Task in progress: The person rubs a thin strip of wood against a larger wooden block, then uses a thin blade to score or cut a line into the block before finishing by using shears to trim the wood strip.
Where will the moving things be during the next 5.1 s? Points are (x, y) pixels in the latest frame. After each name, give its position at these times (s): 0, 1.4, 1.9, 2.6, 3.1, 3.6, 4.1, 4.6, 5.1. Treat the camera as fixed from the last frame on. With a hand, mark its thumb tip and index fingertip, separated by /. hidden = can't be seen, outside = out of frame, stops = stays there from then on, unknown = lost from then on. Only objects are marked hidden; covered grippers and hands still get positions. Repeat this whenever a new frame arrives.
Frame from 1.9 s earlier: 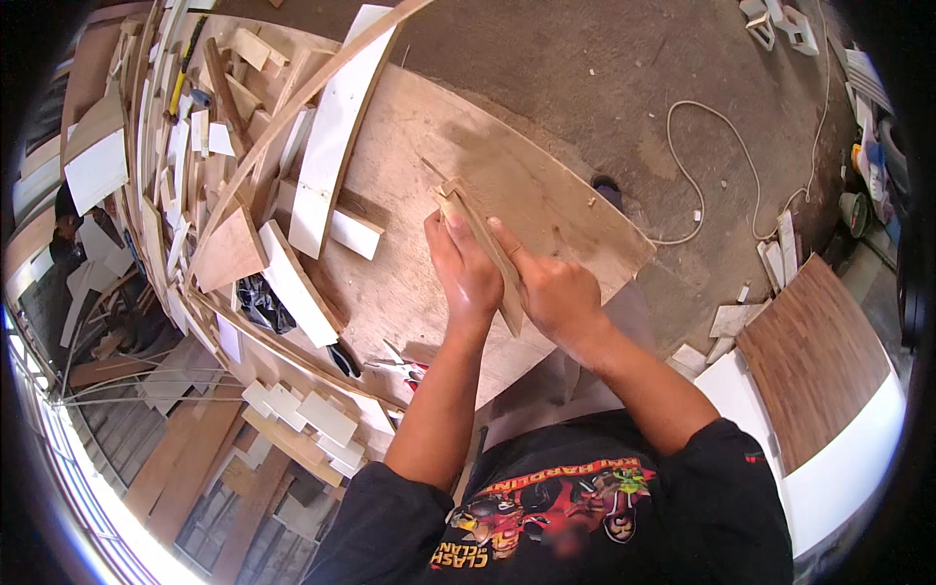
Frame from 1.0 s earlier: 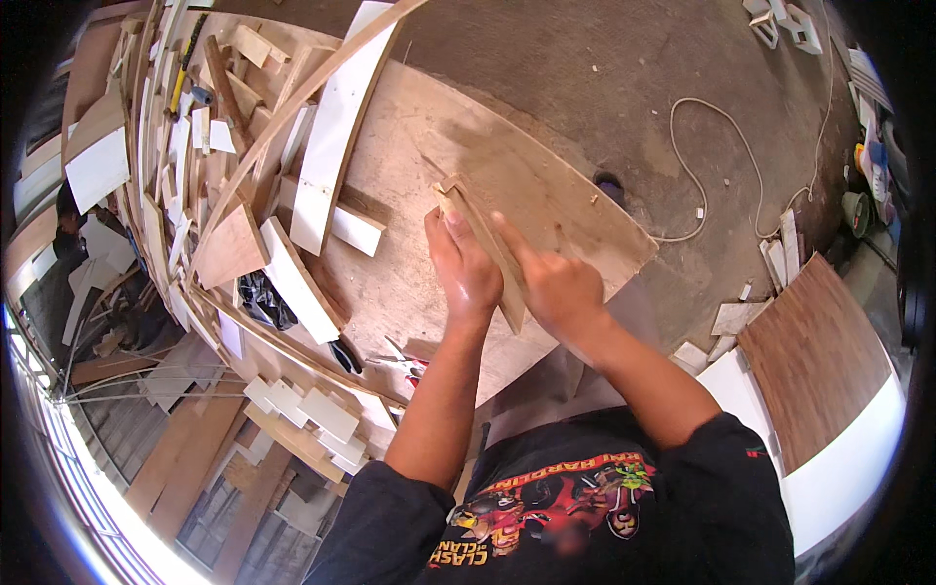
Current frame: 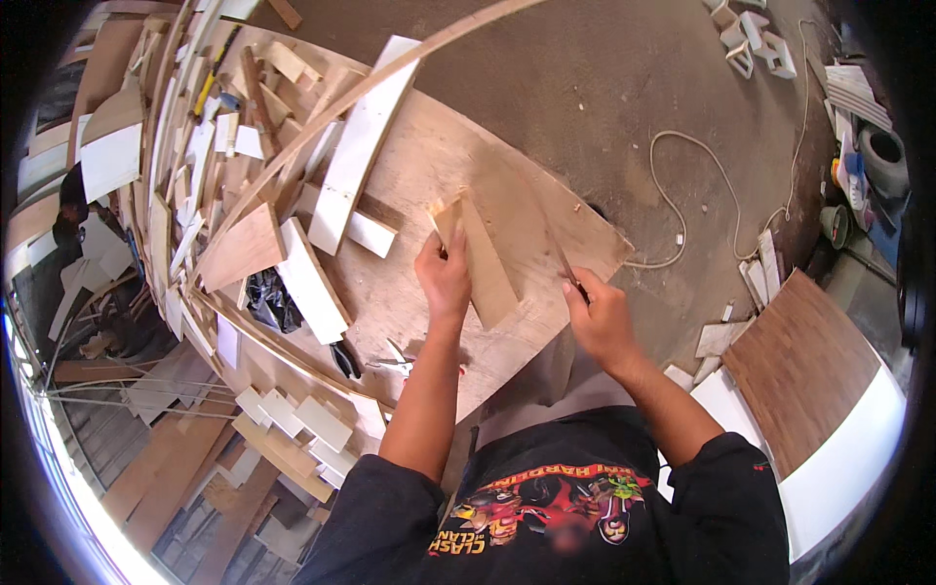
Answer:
small flat wooden board: (480, 263) (401, 412) (427, 428) (519, 470) (553, 496) (548, 469) (502, 427) (473, 394) (487, 298)
thin hacksaw blade: (559, 249) (389, 315) (368, 366) (496, 489) (559, 453) (537, 432) (441, 345) (449, 283) hidden
left hand: (462, 224)/(460, 236) (358, 397)/(380, 390) (370, 414)/(403, 401) (454, 455)/(504, 440) (531, 501)/(519, 460) (491, 468)/(493, 429) (430, 399)/(458, 367) (487, 382)/(435, 311) (515, 297)/(472, 251)
right hand: (571, 286)/(569, 271) (398, 352)/(400, 328) (388, 401)/(406, 402) (514, 509)/(492, 487) (566, 478)/(541, 461) (555, 466)/(529, 446) (483, 407)/(461, 375) (471, 333)/(457, 310) (500, 239)/(489, 224)

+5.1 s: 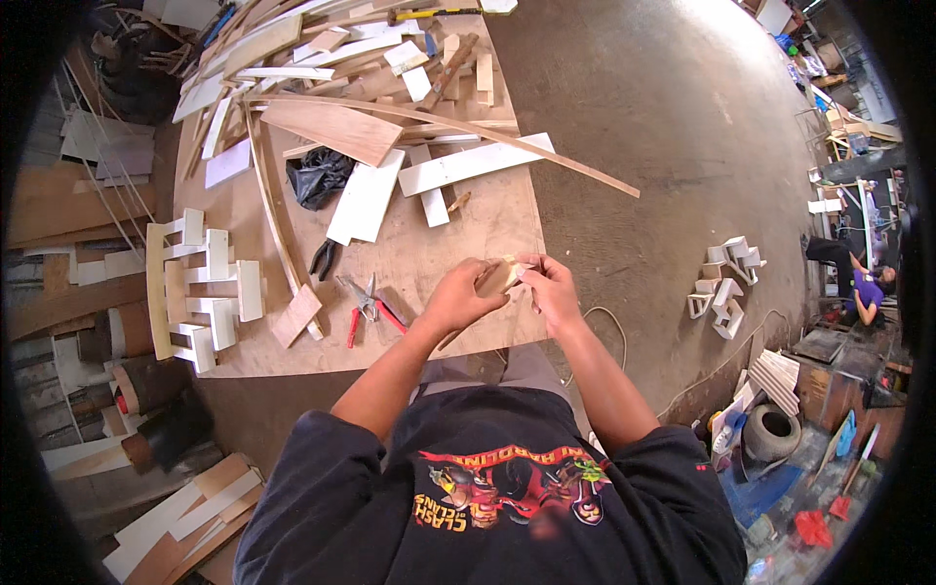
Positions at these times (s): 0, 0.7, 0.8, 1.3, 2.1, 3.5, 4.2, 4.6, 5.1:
small flat wooden board: (486, 292) (509, 290) (510, 288) (493, 271) (447, 272) (440, 272) (442, 265) stops
thin hacksaw blade: hidden hidden hidden (525, 216) (471, 254) (496, 282) stops
left hand: (506, 301)/(495, 265) (499, 274)/(484, 273) (501, 266)/(478, 260) (488, 291)/(489, 271) (433, 257)/(396, 270) (440, 263)/(420, 248) (451, 264)/(428, 240) stops
right hand: (522, 269)/(517, 260) (516, 251)/(512, 249) (519, 249)/(516, 246) (519, 249)/(521, 251) (491, 285)/(495, 282) (516, 307)/(507, 282) (517, 320)/(503, 287) stops

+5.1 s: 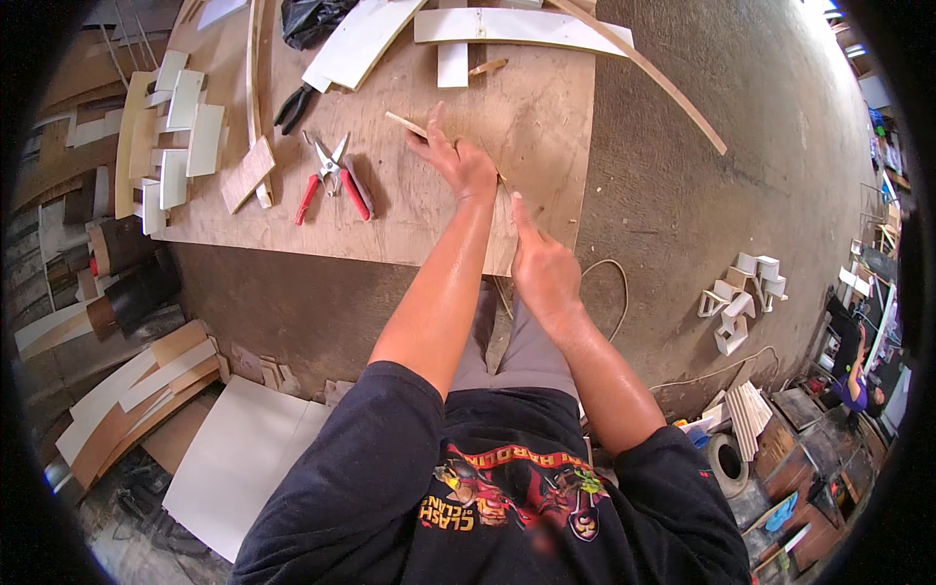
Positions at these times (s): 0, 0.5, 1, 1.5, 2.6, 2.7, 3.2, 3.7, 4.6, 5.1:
right hand: (525, 239)/(519, 197) (529, 242)/(522, 191) (529, 246)/(523, 195) (525, 243)/(519, 191) (524, 251)/(520, 198) (518, 235)/(515, 184) (524, 257)/(524, 207) (518, 239)/(517, 187) (521, 242)/(521, 190) (524, 256)/(518, 210)

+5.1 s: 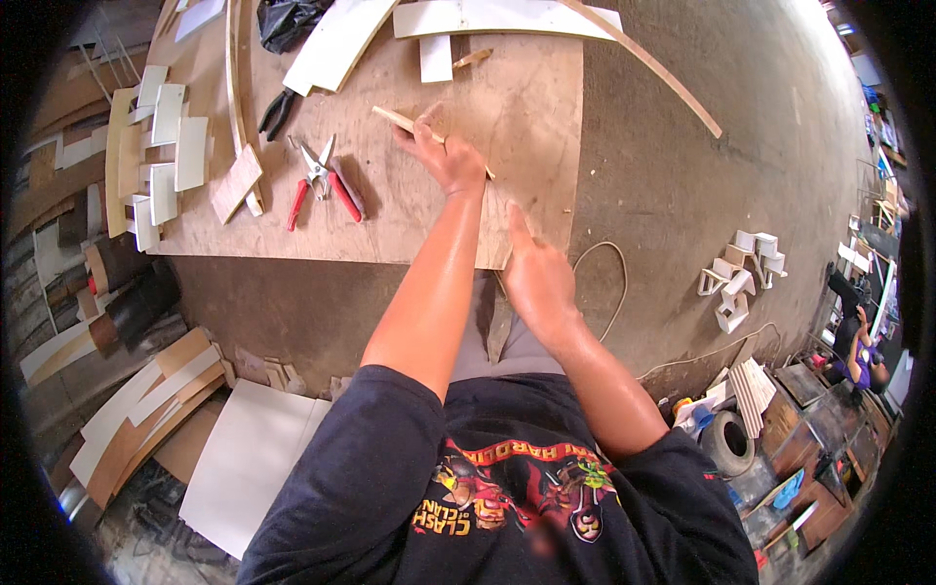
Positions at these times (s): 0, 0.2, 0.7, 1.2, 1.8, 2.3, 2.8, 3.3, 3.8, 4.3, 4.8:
thin hacksaw blade: (505, 196) (497, 170) (500, 178) (506, 188) (487, 168) (492, 160) (492, 183) (495, 181) (497, 181) (489, 166) (503, 198)
left hand: (448, 132)/(441, 105) (451, 133)/(443, 104) (452, 132)/(446, 108) (451, 135)/(445, 105) (418, 106)/(403, 98) (398, 107)/(389, 107) (381, 105)/(383, 113) (386, 99)/(388, 109) stops
right hand: (521, 248)/(513, 202) (517, 230)/(514, 183) (516, 241)/(515, 190) (520, 238)/(513, 190) (503, 222)/(499, 173) (503, 225)/(501, 171) (512, 257)/(506, 198) (525, 257)/(514, 202) (523, 248)/(509, 193) (517, 231)/(503, 177) (525, 261)/(511, 205)

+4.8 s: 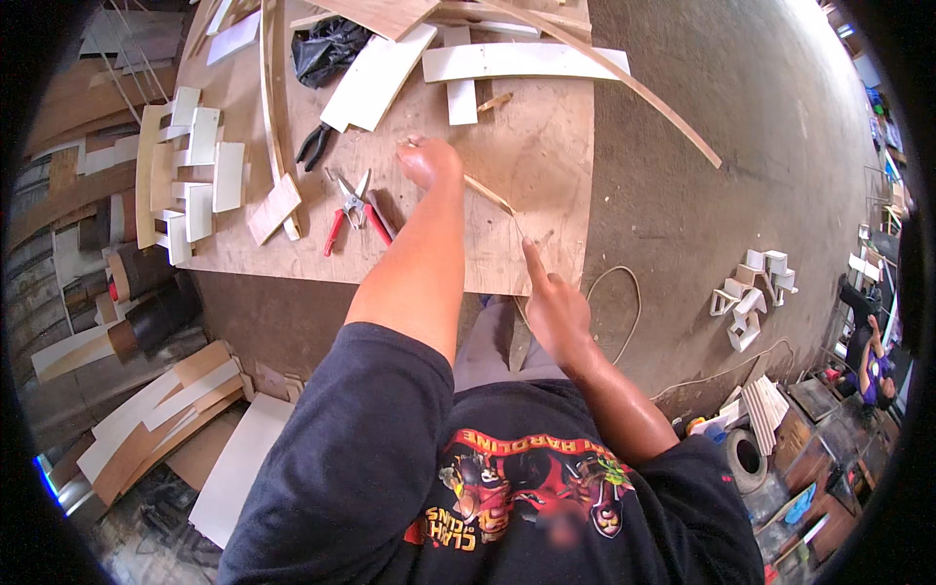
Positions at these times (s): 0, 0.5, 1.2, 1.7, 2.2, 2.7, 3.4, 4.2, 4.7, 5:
thin hacksaw blade: (521, 230) (510, 210) (521, 231) (506, 202) (512, 204) (519, 228) (510, 212) (516, 230) (503, 201) (503, 202)
right hand: (541, 286)/(528, 236) (534, 272)/(521, 221) (539, 288)/(529, 236) (529, 258)/(518, 205) (534, 273)/(526, 224) (536, 278)/(525, 228) (529, 277)/(521, 228) (535, 281)/(523, 233) (526, 257)/(516, 210) (526, 258)/(516, 211)

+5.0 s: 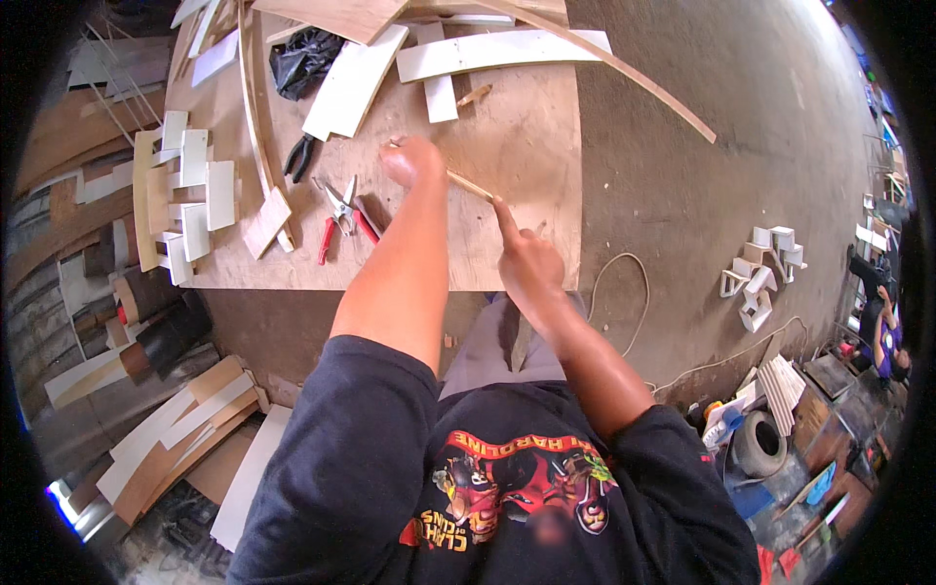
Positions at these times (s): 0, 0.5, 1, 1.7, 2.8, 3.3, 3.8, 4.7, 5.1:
thin hacksaw blade: (494, 197) (511, 226) (502, 208) (513, 233) (497, 203) (503, 207) (514, 227) stops
right hand: (522, 254)/(508, 206) (530, 274)/(517, 225) (527, 263)/(511, 216) (537, 282)/(518, 233) (528, 261)/(512, 216) (526, 262)/(511, 219) (527, 264)/(516, 224) (529, 273)/(515, 227) (534, 286)/(521, 236)

